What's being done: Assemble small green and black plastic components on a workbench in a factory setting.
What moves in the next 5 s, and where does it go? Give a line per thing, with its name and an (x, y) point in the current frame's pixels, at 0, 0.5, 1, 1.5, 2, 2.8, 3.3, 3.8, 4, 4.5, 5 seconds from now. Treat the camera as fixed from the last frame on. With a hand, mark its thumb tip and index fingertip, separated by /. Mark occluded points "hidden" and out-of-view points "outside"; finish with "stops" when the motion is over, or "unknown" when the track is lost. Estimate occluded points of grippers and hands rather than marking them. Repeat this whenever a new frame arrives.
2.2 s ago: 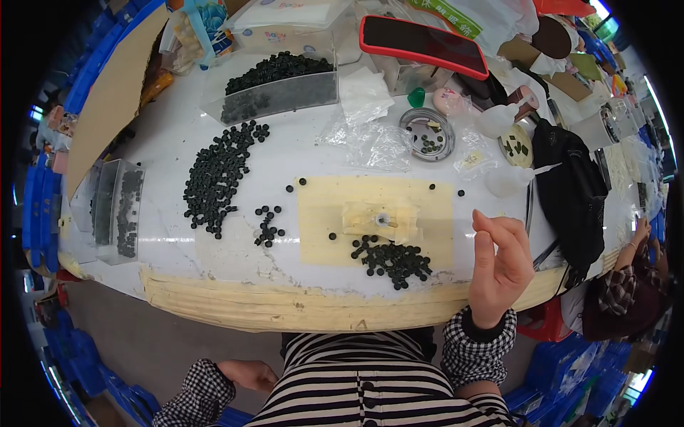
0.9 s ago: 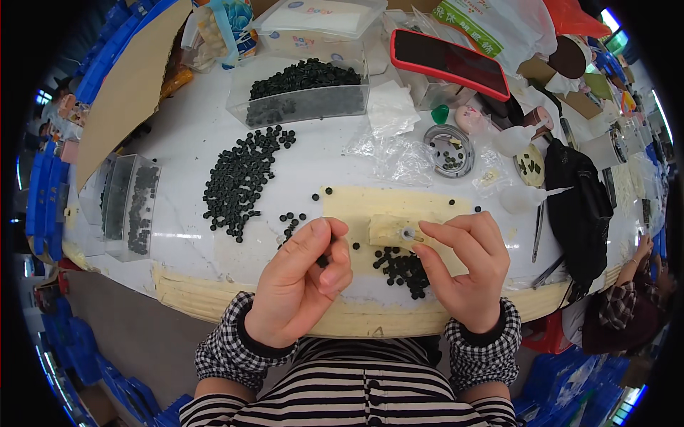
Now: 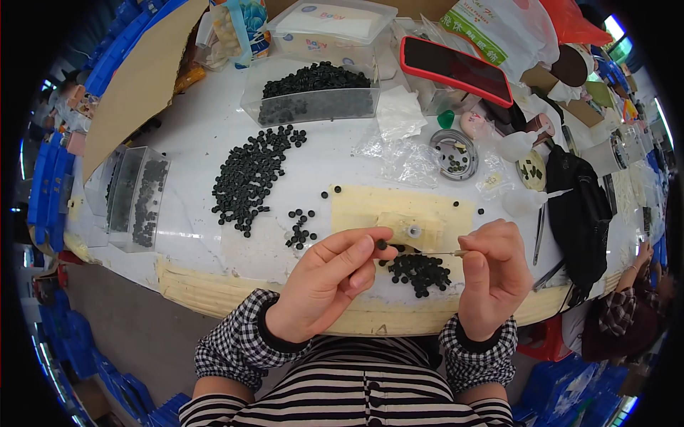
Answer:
thin needle applicator with taped handle: (442, 253) (427, 261) (421, 263) (419, 262) (424, 260) (420, 228) stops
small dark green plastic disc: (382, 244) (387, 258) (387, 262) (389, 265) (388, 264) (381, 254) stops
left hand: (366, 244)/(384, 238) (372, 256)/(388, 244) (372, 255)/(397, 251) (373, 253)/(397, 255) (371, 253)/(396, 253) (372, 258)/(377, 240) (375, 266)/(378, 240) stops
right hand: (458, 253)/(463, 241) (442, 260)/(447, 248) (441, 258)/(440, 248) (430, 257)/(432, 250) (437, 252)/(441, 245) (396, 273)/(393, 248) (393, 274)/(388, 250) stops

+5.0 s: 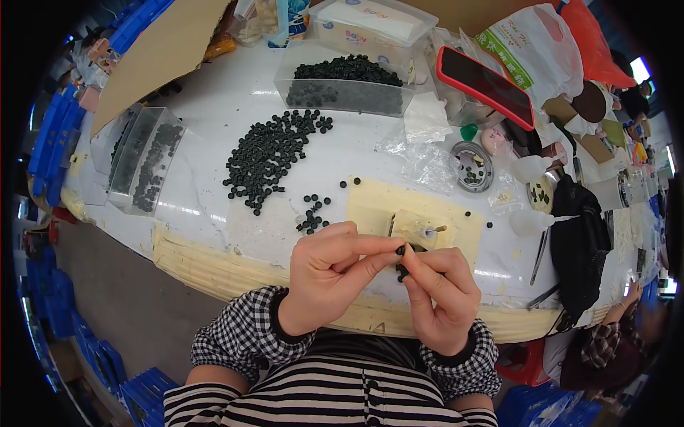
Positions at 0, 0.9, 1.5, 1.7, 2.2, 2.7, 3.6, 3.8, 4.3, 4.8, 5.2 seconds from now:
thin needle applicator with taped handle: (438, 230) (438, 230) (438, 230) (438, 230) (438, 230) (438, 230) (438, 230) (436, 231) (434, 268) (433, 271) (428, 272)
small dark green plastic disc: (401, 251) (400, 251) (398, 252) (400, 251) (401, 252) (400, 255) (331, 212) stops
right hand: (402, 277)/(404, 250) (402, 276)/(402, 250) (401, 278)/(402, 252) (402, 277)/(402, 251) (403, 278)/(403, 253) (403, 279)/(403, 253) (460, 241)/(467, 220) (447, 235)/(452, 224) (456, 266)/(459, 256) (463, 269)/(458, 256) (452, 267)/(448, 257)

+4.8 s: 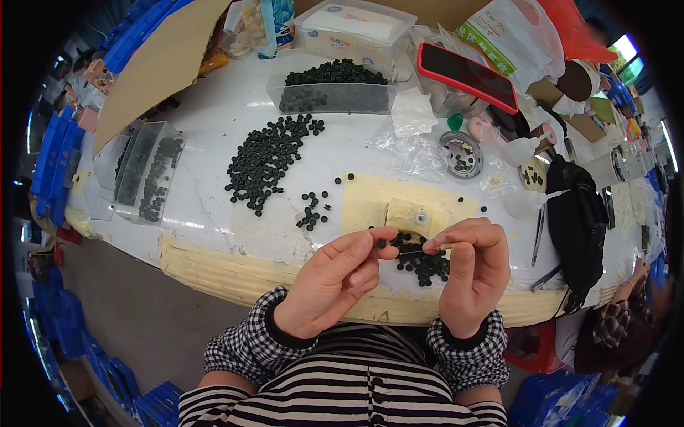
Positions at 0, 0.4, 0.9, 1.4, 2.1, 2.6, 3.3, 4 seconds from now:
thin needle applicator with taped handle: (425, 250) (420, 251) (418, 248) (441, 218) (426, 210) stops
left hand: (366, 239)/(389, 230) (370, 250)/(391, 237) (372, 247)/(396, 241) (370, 247)/(386, 238) (387, 261)/(385, 237) (384, 255)/(388, 230) stops
right hand: (455, 247)/(450, 236) (445, 245)/(440, 237) (434, 244)/(433, 237) (455, 220)/(461, 218) (396, 269)/(395, 245) stops

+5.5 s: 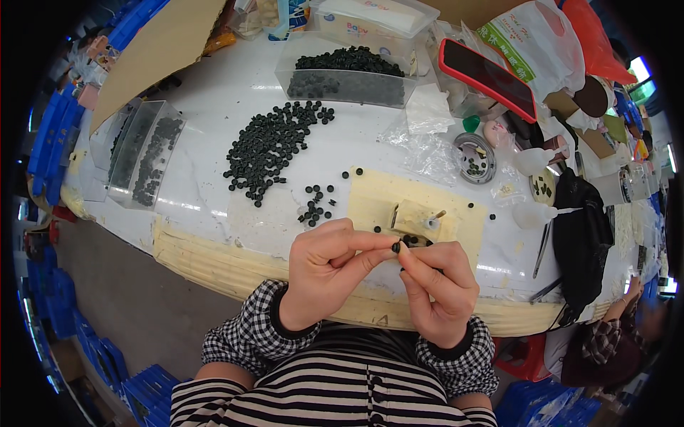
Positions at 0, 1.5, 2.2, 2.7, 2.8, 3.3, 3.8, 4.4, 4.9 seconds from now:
small dark green plastic disc: (397, 248) (342, 216) hidden hidden hidden hidden hidden hidden hidden
handful of dark green plastic discs: hidden (405, 265) (405, 265) (405, 265) (405, 265) (408, 268) (358, 282) (328, 263) (345, 268)
left hand: (384, 255)/(391, 236) (336, 224)/(341, 210) (372, 250)/(374, 237) (323, 233)/(344, 226) (318, 230)/(339, 224) (323, 229)/(352, 226) (343, 230)/(378, 231) (306, 226)/(332, 224) (328, 233)/(355, 229)

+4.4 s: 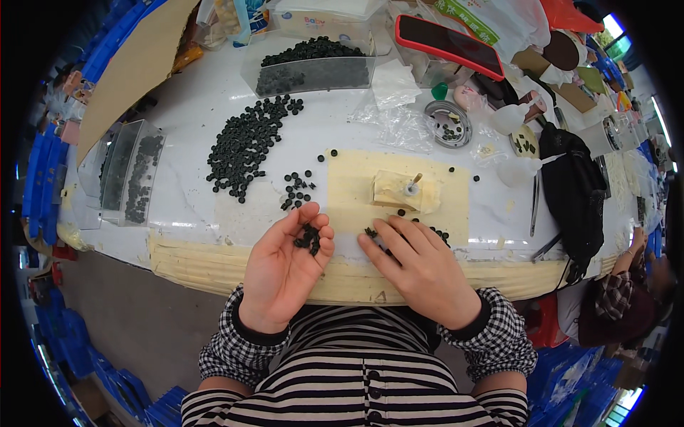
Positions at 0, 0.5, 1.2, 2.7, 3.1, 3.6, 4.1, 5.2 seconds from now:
thin needle applicator with taped handle: (416, 179) (416, 179) (416, 179) (416, 179) (416, 179) (416, 179) hidden (412, 204)
small dark green plastic disc: hidden hidden hidden (379, 231) (380, 232) (383, 227) (379, 209) (381, 214)
handful of dark green plastic discs: (309, 239) (325, 241) (353, 245) (334, 234) hidden hidden hidden hidden
left hand: (289, 213)/(314, 207) (311, 216)/(338, 210) (351, 213)/(386, 217) (363, 229)/(379, 228) (363, 227)/(383, 226) (367, 224)/(386, 229) (364, 210)/(384, 207) (365, 215)/(386, 213)
right hand: (391, 265)/(370, 234) (391, 256)/(389, 248) (372, 270)/(362, 253) (391, 240)/(385, 218) (391, 240)/(391, 222) (394, 239)/(398, 222) (430, 214)/(433, 187) (428, 197)/(423, 192)

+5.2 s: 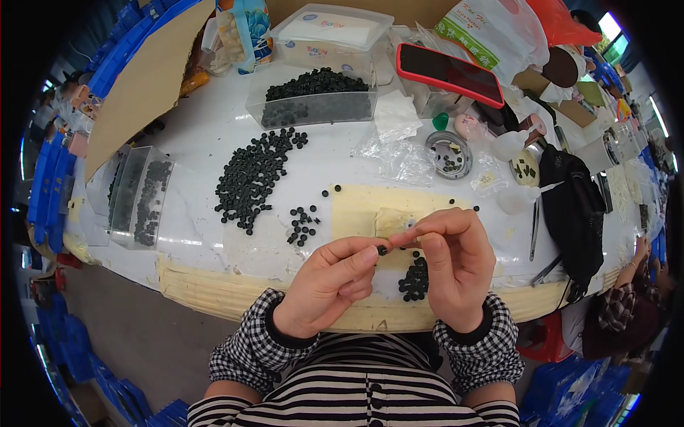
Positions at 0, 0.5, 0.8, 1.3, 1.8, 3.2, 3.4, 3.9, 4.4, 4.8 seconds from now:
thin needle applicator with taped handle: (409, 242) (411, 241) (418, 219) stops
small dark green plastic disc: (382, 250) (381, 249) (370, 242) (373, 245) (379, 246) (382, 251) stops
handful of dark green plastic discs: hidden hidden (326, 259) (328, 263) (332, 267) (335, 276) stops
left hand: (366, 250)/(386, 248) (365, 250)/(384, 247) (365, 250)/(370, 235) (370, 255)/(373, 237) (376, 258)/(375, 238) stops
right hand: (425, 237)/(420, 230) (430, 234)/(427, 227) (429, 218)/(436, 215) (426, 225)/(431, 212) (393, 270)/(386, 244) (392, 274)/(385, 248) stops

